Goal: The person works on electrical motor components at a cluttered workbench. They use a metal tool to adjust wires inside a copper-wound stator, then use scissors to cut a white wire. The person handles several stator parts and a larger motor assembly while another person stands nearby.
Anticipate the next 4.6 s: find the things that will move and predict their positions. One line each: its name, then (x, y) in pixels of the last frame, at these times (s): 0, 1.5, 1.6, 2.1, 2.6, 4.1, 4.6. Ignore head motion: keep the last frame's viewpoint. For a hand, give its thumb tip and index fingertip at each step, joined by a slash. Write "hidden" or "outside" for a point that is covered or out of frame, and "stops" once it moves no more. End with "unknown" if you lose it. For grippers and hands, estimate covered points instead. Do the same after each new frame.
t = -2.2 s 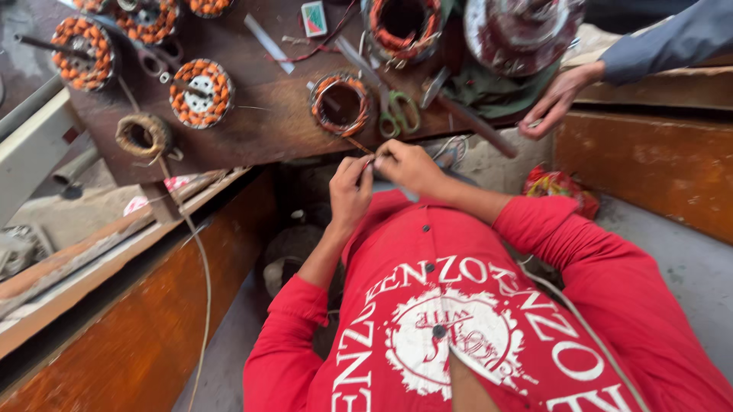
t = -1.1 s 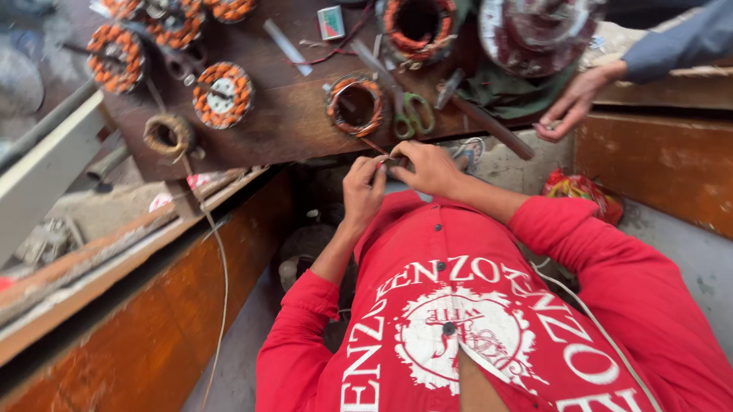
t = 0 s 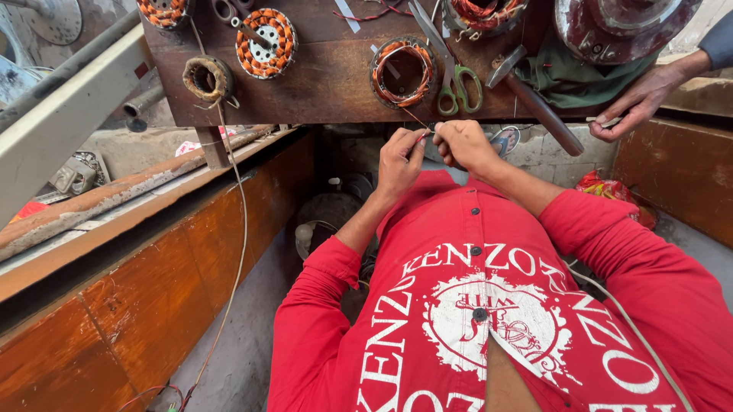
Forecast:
red lead wires with white sleeves: (429, 134) (416, 162) (416, 161) (389, 152) (428, 121) (438, 113) (435, 116)
left hand: (423, 140)/(426, 130) (411, 167)/(429, 163) (409, 167)/(429, 162) (375, 183)/(376, 171) (440, 129)/(438, 124) (448, 130)/(446, 123) (443, 127)/(442, 118)
right hand: (434, 123)/(433, 140) (407, 136)/(407, 139) (405, 138)/(404, 141) (429, 112)/(422, 107) (450, 138)/(455, 115) (454, 123)/(451, 119) (452, 135)/(453, 109)

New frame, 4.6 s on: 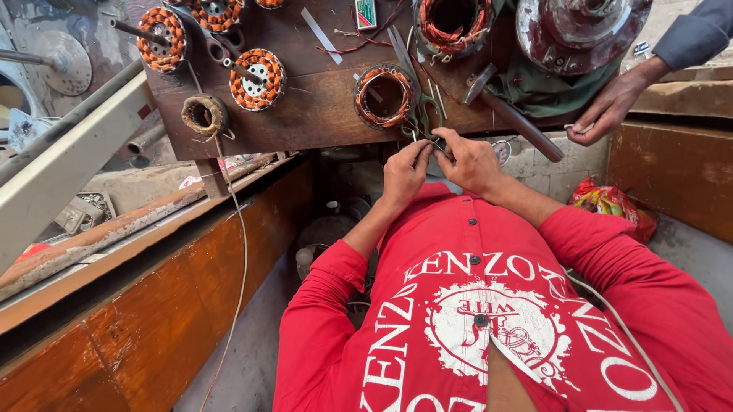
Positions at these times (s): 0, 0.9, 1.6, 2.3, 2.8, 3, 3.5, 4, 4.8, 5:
red lead wires with white sleeves: (421, 140) (422, 142) (422, 143) (425, 136) (428, 136) (428, 134) (437, 135) (435, 138) (424, 127) (422, 127)
left hand: (430, 149)/(428, 141) (425, 154)/(430, 143) (423, 153)/(429, 142) (429, 146)/(433, 134) (429, 145)/(431, 135) (435, 145)/(435, 137) (444, 144)/(442, 140) (442, 144)/(443, 136) (441, 145)/(443, 137) (438, 140)/(425, 132)
right hand: (439, 155)/(438, 131) (437, 149)/(439, 146) (436, 154)/(441, 156) (441, 143)/(443, 136) (441, 139)/(440, 151) (447, 147)/(447, 139) (452, 148)/(453, 140) (448, 145)/(453, 139) (457, 125)/(460, 124) (477, 93)/(490, 54)

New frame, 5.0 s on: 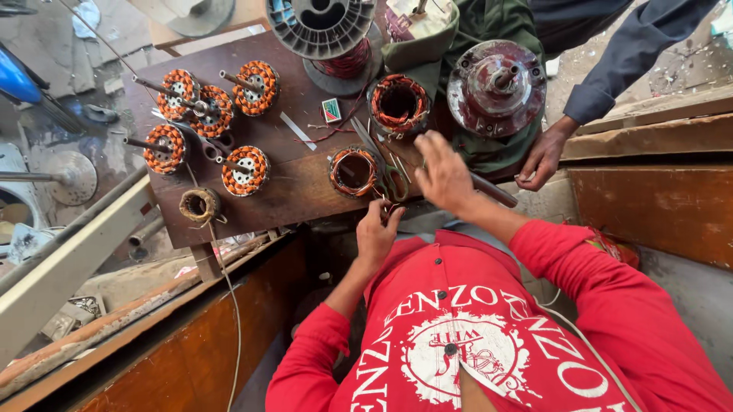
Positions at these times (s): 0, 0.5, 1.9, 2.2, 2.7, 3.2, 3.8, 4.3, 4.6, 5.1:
red lead wires with white sleeves: (384, 203) (384, 202) (379, 213) (375, 206) (368, 229) (374, 231) (375, 236) (371, 222) (379, 210) (380, 204)
left hand: (399, 211)/(387, 206) (389, 216)/(392, 202) (378, 235)/(361, 207) (378, 235)/(352, 208) (386, 252)/(358, 228) (388, 263)/(364, 229) (387, 266)/(356, 231) (387, 264)/(360, 229) (376, 243)/(356, 226) (376, 211)/(372, 204)
right hand: (420, 170)/(422, 142) (398, 209)/(399, 205) (389, 198)/(392, 209) (379, 230)/(379, 229) (374, 224)/(373, 228) (377, 218)/(371, 224) (381, 245)/(383, 247) (373, 221)/(368, 224) (381, 220)/(378, 212) (388, 211)/(384, 205)

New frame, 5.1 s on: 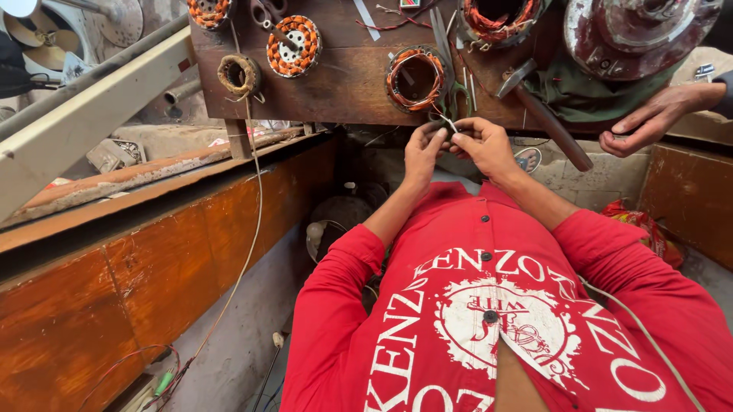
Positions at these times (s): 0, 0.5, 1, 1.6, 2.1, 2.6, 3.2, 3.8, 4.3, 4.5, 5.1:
red lead wires with white sleeves: (449, 125) (449, 120) (448, 113) (439, 102) (435, 102) (437, 101) (435, 101) (437, 100) (440, 102) (440, 100) (454, 102)
left hand: (441, 132)/(438, 122) (446, 123)/(452, 118) (448, 117)/(452, 109) (417, 117)/(424, 103) (419, 116)/(422, 97) (418, 111)/(425, 100) (412, 115)/(417, 100) (430, 109)/(432, 93) stops
right hand: (457, 136)/(454, 127) (460, 127)/(460, 119) (456, 124)/(453, 114) (450, 107)/(448, 98) (446, 101)/(448, 95) (447, 101)/(449, 94) (445, 100)/(447, 94) (449, 100)/(450, 94) (445, 102)/(446, 95) (446, 102)/(449, 96) (478, 145)/(484, 143)

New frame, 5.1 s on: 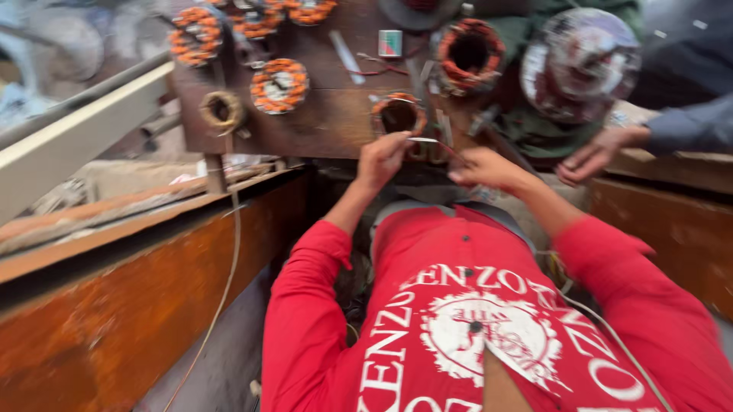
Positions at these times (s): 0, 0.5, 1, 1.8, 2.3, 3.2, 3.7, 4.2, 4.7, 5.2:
small copper-wound stator: (397, 117) (402, 118) (399, 111) (371, 123) (377, 116) (393, 106) (394, 113) (382, 112) (390, 117) (388, 103)
red lead wires with white sleeves: (426, 140) (431, 128) (418, 125) (381, 114) (396, 108) (418, 98) (418, 98) (418, 98) (418, 98) (423, 60)
left hand: (407, 142)/(407, 133) (413, 142)/(411, 133) (411, 136)/(408, 127) (401, 132)/(396, 126) (398, 126)/(392, 120) (386, 116)/(371, 102) (386, 96)/(370, 78) (373, 108)/(367, 107) (377, 103)/(361, 103) (432, 57)/(445, 66)
right hand: (450, 178)/(455, 176) (474, 46)/(477, 36) (418, 111)/(435, 96) (388, 107)/(376, 86) (354, 52)/(354, 51) (463, 152)/(465, 150) (497, 159)/(493, 153) (474, 117)/(475, 112) (446, 115)/(452, 117) (460, 151)/(461, 146)

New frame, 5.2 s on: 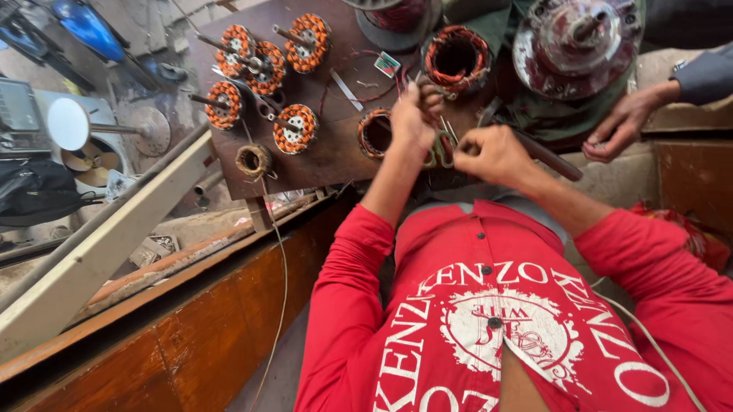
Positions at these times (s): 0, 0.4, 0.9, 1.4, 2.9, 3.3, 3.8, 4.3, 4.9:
red lead wires with white sleeves: (405, 86) (408, 120) (405, 110) (412, 111) (451, 102) stops
white insulating sleeve pieces: (449, 133) (452, 138) hidden hidden (559, 119) (552, 132) (548, 134) stops
left hand: (411, 82)/(426, 85) (391, 151)/(404, 156) (390, 163)/(397, 164) (404, 163)/(411, 166) (508, 140)/(513, 138) (520, 142)/(525, 143) stops
right hand: (458, 159)/(460, 153) (451, 146)/(463, 149) (454, 134)/(459, 135) (455, 133)/(465, 127) (583, 113)/(581, 106) (580, 131)/(577, 125) (576, 131)/(576, 126) (571, 131)/(570, 127) (570, 133)/(565, 130)

